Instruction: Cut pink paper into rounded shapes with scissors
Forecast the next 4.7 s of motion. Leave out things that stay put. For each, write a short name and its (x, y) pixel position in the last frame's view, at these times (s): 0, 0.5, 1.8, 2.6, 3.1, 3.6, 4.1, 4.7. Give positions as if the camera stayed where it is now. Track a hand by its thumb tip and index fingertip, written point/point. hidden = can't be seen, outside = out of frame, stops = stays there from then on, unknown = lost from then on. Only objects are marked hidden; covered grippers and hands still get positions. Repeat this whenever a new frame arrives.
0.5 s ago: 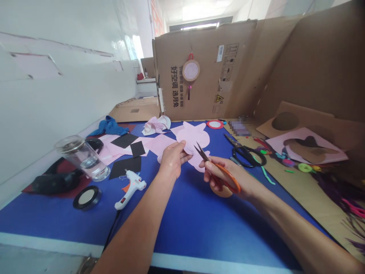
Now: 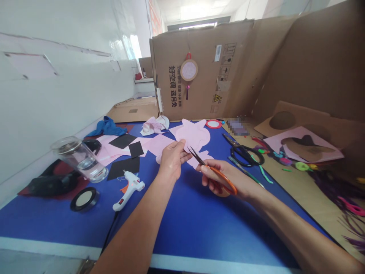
left hand: (187, 139)/(186, 145) (190, 141)/(187, 146) (195, 145)/(196, 146) (194, 148)/(198, 150) stops

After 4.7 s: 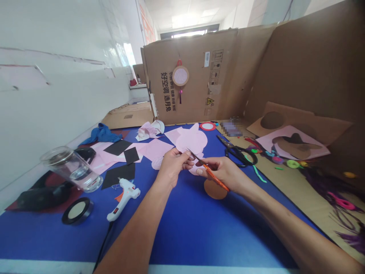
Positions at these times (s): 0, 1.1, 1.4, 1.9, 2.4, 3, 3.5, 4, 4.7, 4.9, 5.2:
right hand: (195, 173)/(194, 171) (196, 173)/(196, 174) (195, 174)/(194, 173) (195, 174)/(195, 173) (195, 175)/(196, 173) (194, 173)/(201, 175) (194, 173)/(203, 175) stops

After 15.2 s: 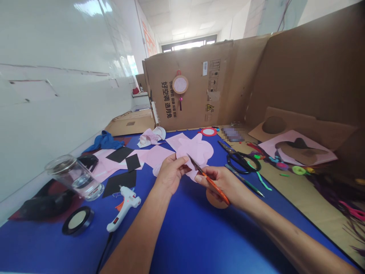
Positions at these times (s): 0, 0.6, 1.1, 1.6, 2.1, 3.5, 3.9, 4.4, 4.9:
pink paper cutout with rounded lobes: (195, 152) (195, 153) (198, 150) (197, 152) (197, 153) (190, 156) (188, 153) stops

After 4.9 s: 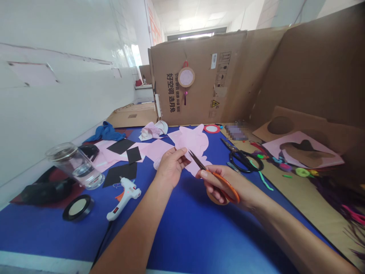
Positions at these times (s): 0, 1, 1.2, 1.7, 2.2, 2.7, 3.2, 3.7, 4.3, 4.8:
pink paper cutout with rounded lobes: (193, 146) (199, 148) (199, 147) (201, 147) (202, 147) stops
left hand: (190, 149)/(185, 150) (196, 151)/(191, 152) (196, 151)/(192, 153) (196, 151)/(192, 153) (197, 151)/(192, 153) (196, 152)/(193, 154) (197, 151)/(193, 153) (198, 152)/(194, 153) (197, 153)/(194, 155) (198, 152)/(191, 158)
right hand: (197, 176)/(202, 180) (196, 173)/(203, 179) (196, 173)/(205, 179) (195, 174)/(209, 181) (195, 173)/(208, 180) (195, 174)/(208, 180) (196, 174)/(208, 181) (196, 174)/(208, 180) stops

